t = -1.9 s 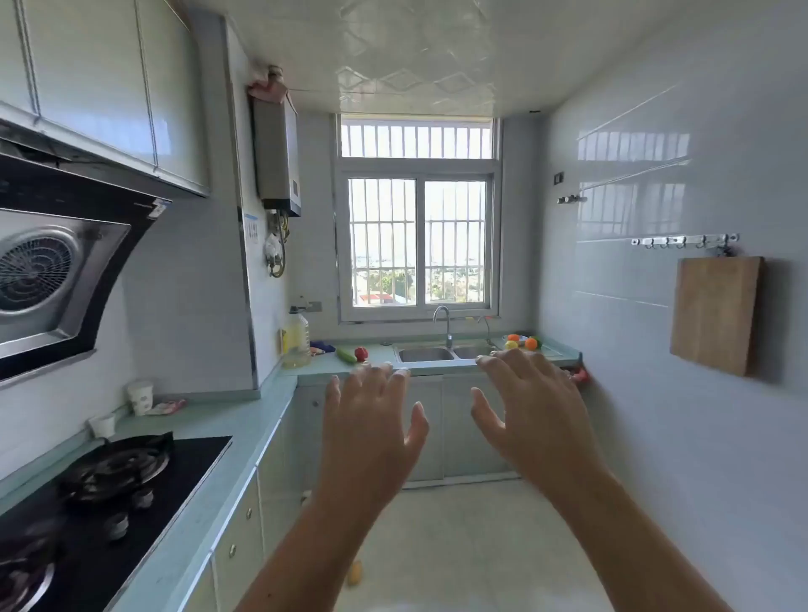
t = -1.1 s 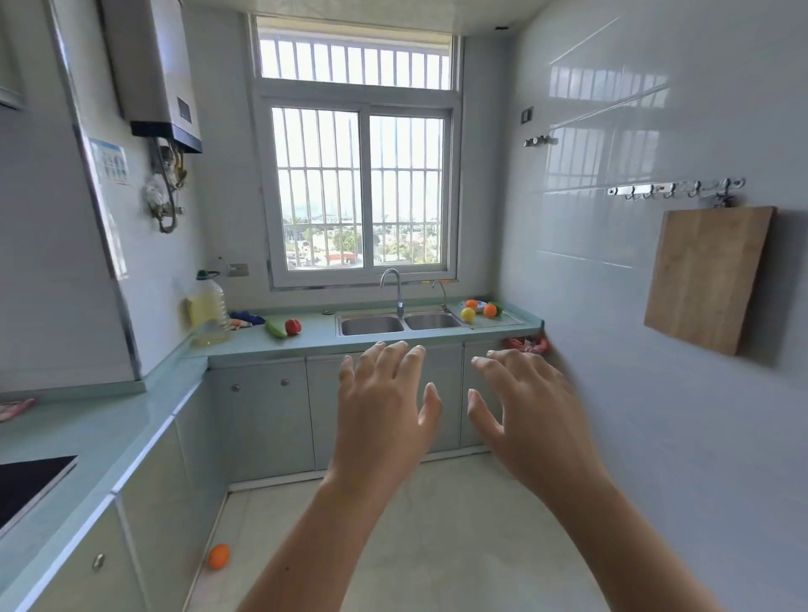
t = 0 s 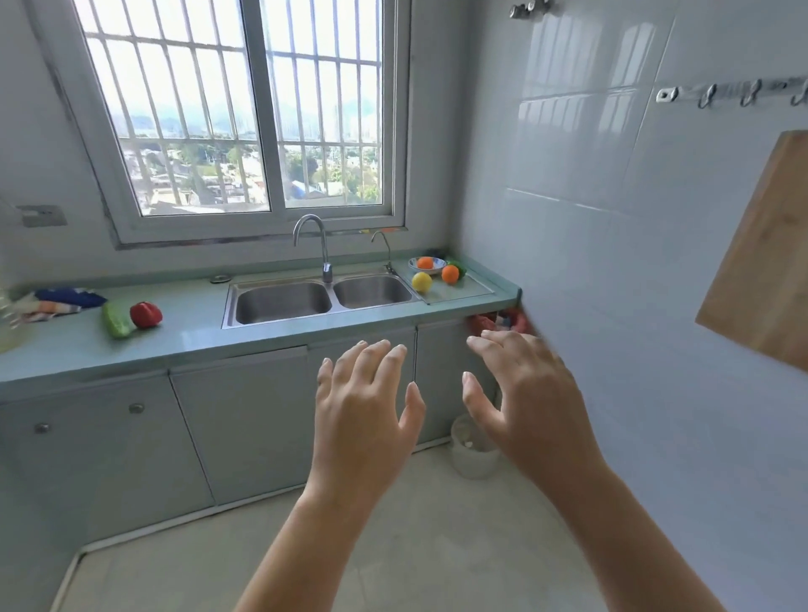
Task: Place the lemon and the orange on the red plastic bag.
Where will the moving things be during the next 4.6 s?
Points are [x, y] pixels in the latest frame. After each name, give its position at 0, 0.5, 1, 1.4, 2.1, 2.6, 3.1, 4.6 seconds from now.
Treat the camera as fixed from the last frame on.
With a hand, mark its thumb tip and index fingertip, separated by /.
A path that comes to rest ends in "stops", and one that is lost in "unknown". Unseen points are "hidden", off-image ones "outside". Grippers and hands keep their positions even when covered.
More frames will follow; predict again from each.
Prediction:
yellow lemon: [422, 281] [422, 281] [422, 281] [422, 281] [422, 281] [422, 281] [424, 281] [392, 264]
orange: [449, 274] [449, 274] [449, 274] [449, 274] [449, 274] [449, 274] [449, 274] [414, 252]
left hand: [409, 385]/[397, 356] [460, 289]/[450, 281] [450, 278]/[443, 273] [422, 260]/[417, 259] [423, 269]/[420, 269] [429, 280]/[419, 273] [430, 281]/[419, 272] [400, 264]/[383, 257]
right hand: [471, 371]/[475, 343] [497, 281]/[499, 273] [479, 272]/[481, 268] [442, 252]/[445, 251] [442, 258]/[445, 260] [447, 270]/[451, 266] [445, 274]/[452, 266] [410, 256]/[413, 243]

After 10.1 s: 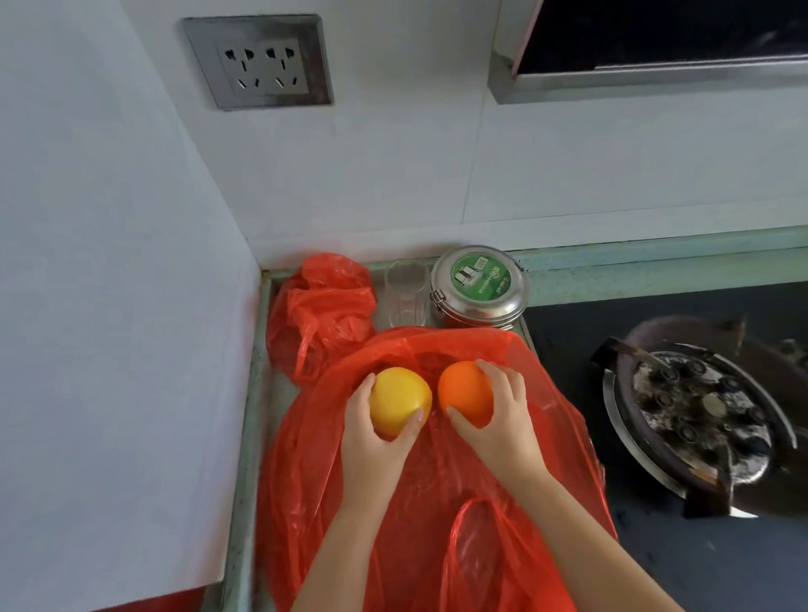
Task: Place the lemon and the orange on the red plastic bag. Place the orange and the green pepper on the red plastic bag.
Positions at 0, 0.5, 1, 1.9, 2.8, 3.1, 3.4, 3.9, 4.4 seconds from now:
orange: [467, 392] [467, 394] [481, 402] [481, 402] hidden hidden hidden hidden hidden
left hand: [420, 412]/[374, 371] [424, 407]/[371, 364] [429, 431]/[377, 385] outside unknown
right hand: [446, 408]/[474, 357] [446, 408]/[475, 355] [465, 426]/[486, 379] outside unknown

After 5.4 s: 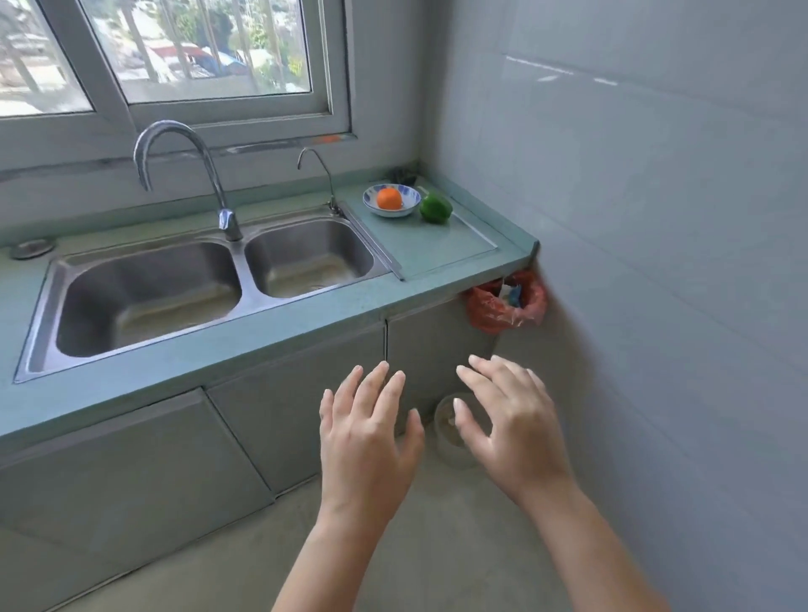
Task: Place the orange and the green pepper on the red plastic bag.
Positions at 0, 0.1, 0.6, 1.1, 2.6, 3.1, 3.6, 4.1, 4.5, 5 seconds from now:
orange: [389, 198] [389, 198] [389, 198] [389, 198] [393, 202] [391, 197] [384, 171] [346, 163] [300, 189] [255, 281]
green bell pepper: [436, 208] [436, 208] [436, 208] [436, 208] [436, 209] [435, 207] [431, 182] [388, 162] [334, 181] [292, 238]
left hand: [410, 410]/[397, 380] [373, 359]/[362, 334] [360, 272]/[356, 261] [392, 188]/[388, 185] [400, 211]/[396, 194] [399, 203]/[392, 188] [394, 179]/[386, 157] [360, 167]/[343, 148] [317, 187]/[289, 175] [272, 274]/[238, 258]
right hand: [462, 398]/[463, 371] [423, 338]/[427, 319] [391, 254]/[396, 247] [421, 184]/[425, 182] [426, 211]/[438, 195] [425, 209]/[438, 194] [421, 186]/[433, 167] [380, 167]/[388, 144] [329, 191]/[325, 161] [292, 257]/[269, 214]

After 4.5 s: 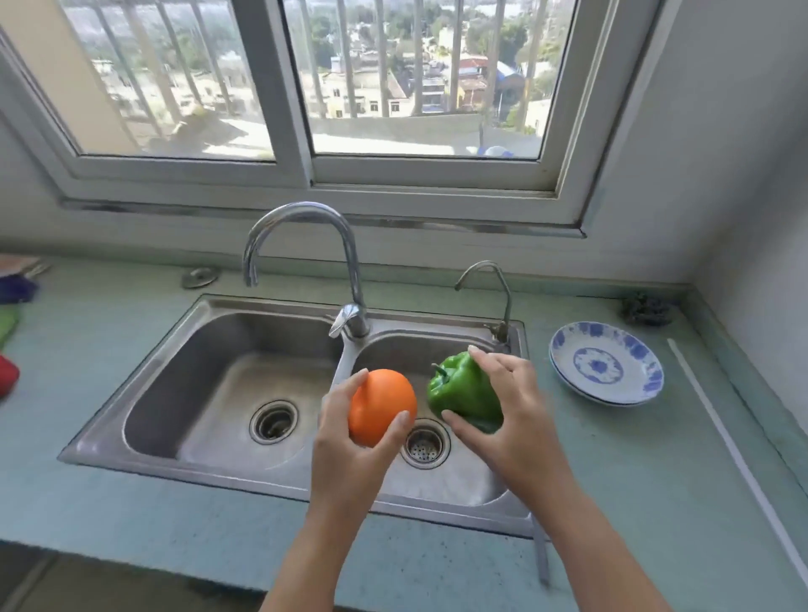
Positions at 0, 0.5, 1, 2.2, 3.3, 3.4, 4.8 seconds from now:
orange: [381, 408] outside hidden hidden hidden hidden hidden
green bell pepper: [466, 391] [247, 611] outside hidden hidden hidden hidden
left hand: [412, 418]/[374, 374] outside unknown
right hand: [442, 416]/[465, 347] outside/[210, 556] outside unknown

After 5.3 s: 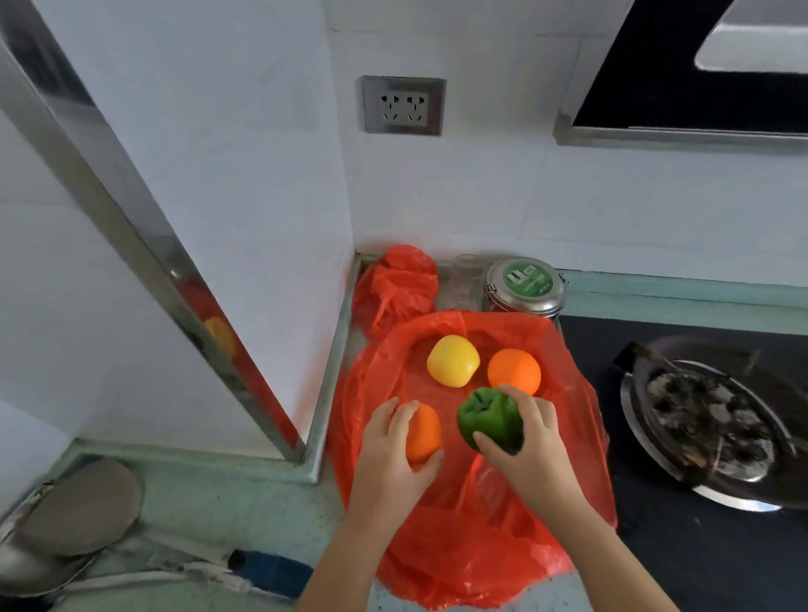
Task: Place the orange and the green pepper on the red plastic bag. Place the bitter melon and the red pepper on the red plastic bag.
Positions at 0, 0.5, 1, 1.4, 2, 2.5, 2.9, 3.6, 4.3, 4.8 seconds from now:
orange: [415, 433] [432, 408] [434, 405] [432, 407] [432, 407] [432, 407] [432, 407] hidden hidden hidden
left hand: [442, 449]/[418, 398] [450, 440]/[442, 389] [451, 436]/[442, 385] [456, 419]/[440, 378] [567, 503]/[567, 449] outside unknown
right hand: [474, 436]/[495, 382] [465, 410]/[486, 366] [463, 410]/[485, 365] [477, 413]/[499, 371] [605, 520]/[630, 480] outside unknown

